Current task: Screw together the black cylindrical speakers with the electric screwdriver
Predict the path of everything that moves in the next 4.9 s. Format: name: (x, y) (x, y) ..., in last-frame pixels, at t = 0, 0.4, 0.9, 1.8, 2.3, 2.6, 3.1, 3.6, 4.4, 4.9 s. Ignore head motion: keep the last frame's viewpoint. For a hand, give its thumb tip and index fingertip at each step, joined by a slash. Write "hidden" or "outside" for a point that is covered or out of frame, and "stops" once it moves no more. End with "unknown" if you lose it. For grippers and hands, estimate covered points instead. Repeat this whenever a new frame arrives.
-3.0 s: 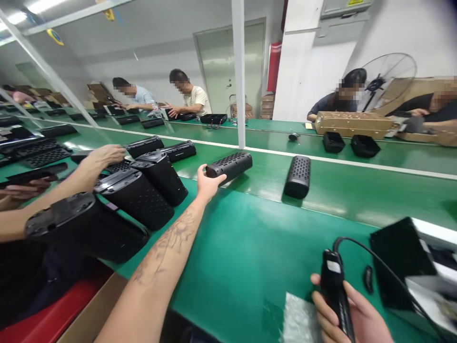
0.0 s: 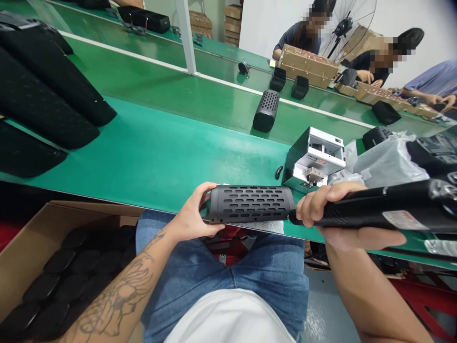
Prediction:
black perforated speaker: (251, 204) (252, 205) (254, 205) (249, 205) (248, 205) (252, 205) (254, 204) (255, 203) (243, 205) (241, 205)
black electric screwdriver: (378, 208) (381, 156) (369, 168) (321, 213) (319, 211) (350, 213) (378, 158) (357, 220) (213, 227) hidden
left hand: (221, 224)/(215, 186) (224, 226)/(217, 188) (225, 227)/(218, 188) (227, 226)/(219, 189) (227, 226)/(219, 189) (226, 227)/(219, 189) (226, 226)/(219, 188) (228, 227)/(219, 188) (234, 230)/(224, 189) (238, 232)/(228, 189)
right hand: (434, 254)/(332, 200) (402, 157)/(364, 149) unknown

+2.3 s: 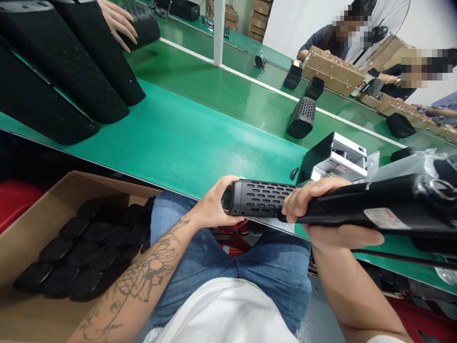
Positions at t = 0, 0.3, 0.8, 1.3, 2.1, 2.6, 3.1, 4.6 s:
black perforated speaker: (266, 199) (269, 200) (270, 200) (271, 199) (261, 199) (259, 198) (263, 208) (278, 202)
black electric screwdriver: (371, 205) (404, 210) (409, 170) (412, 216) (284, 202) hidden hidden (443, 247)
left hand: (242, 217)/(240, 180) (241, 217)/(239, 180) (240, 217)/(238, 179) (242, 218)/(239, 179) (249, 221)/(245, 181) (252, 223)/(249, 181) (250, 244)/(231, 207) (276, 215)/(292, 193)
right hand: (403, 251)/(310, 194) outside/(385, 185) (437, 175)/(390, 160) outside/(446, 169) unknown

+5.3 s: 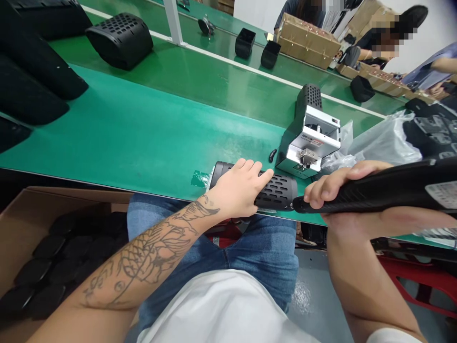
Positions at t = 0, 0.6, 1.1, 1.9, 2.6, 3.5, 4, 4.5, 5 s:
black perforated speaker: (255, 188) (255, 188) (255, 187) (253, 185) (248, 186) (247, 186) (257, 185) (257, 184) (244, 184)
black electric screwdriver: (382, 191) (362, 193) (387, 138) (364, 136) (378, 168) (333, 174) (368, 128) (366, 160) (268, 161)
left hand: (253, 201)/(266, 177) (253, 202)/(266, 178) (257, 202)/(267, 173) (241, 204)/(245, 168) (242, 205)/(246, 168) (241, 205)/(245, 170) (235, 205)/(245, 161) (224, 209)/(218, 161) (226, 208)/(223, 164)
right hand: outside/(351, 177) outside/(337, 183) outside/(386, 121) (381, 130)/(349, 125) (427, 211)/(316, 150) (354, 220)/(281, 175) (393, 128)/(357, 125) unknown

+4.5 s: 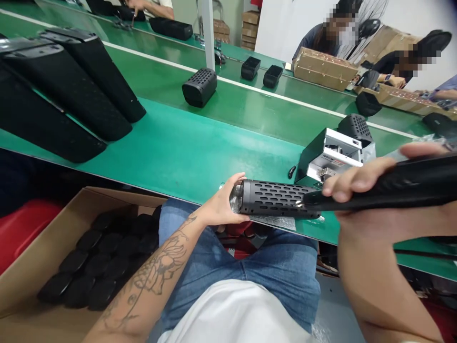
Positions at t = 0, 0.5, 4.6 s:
black perforated speaker: (278, 199) (265, 198) (286, 117)
black perforated speaker: (200, 87) (200, 87) (268, 201)
black electric screwdriver: (389, 188) (311, 186) hidden
left hand: (246, 220)/(243, 176) (248, 220)/(248, 178) (235, 218)/(239, 181)
right hand: outside/(412, 153) (345, 218)/(276, 171) unknown

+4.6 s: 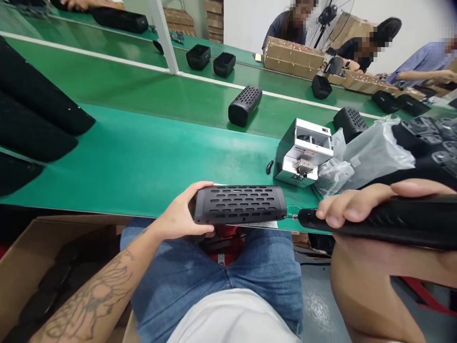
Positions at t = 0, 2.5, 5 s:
black perforated speaker: (239, 205) (248, 203) (251, 203)
left hand: (212, 225)/(212, 184) (220, 229)/(214, 183) (223, 230)/(216, 185)

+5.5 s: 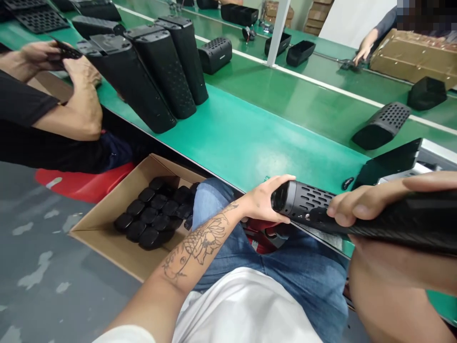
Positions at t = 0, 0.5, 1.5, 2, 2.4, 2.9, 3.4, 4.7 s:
black perforated speaker: (311, 205) (311, 205) (310, 204) (314, 206) (316, 218) (326, 226) (318, 204) (320, 203)
black electric screwdriver: hidden (366, 212) (345, 201) (449, 203) outside outside outside outside
left hand: (289, 225)/(297, 178) (290, 226)/(298, 180) (289, 226)/(299, 180) (291, 225)/(297, 180) (289, 284)/(293, 241) (312, 229)/(364, 226) (315, 222)/(322, 190) (316, 220)/(321, 191)

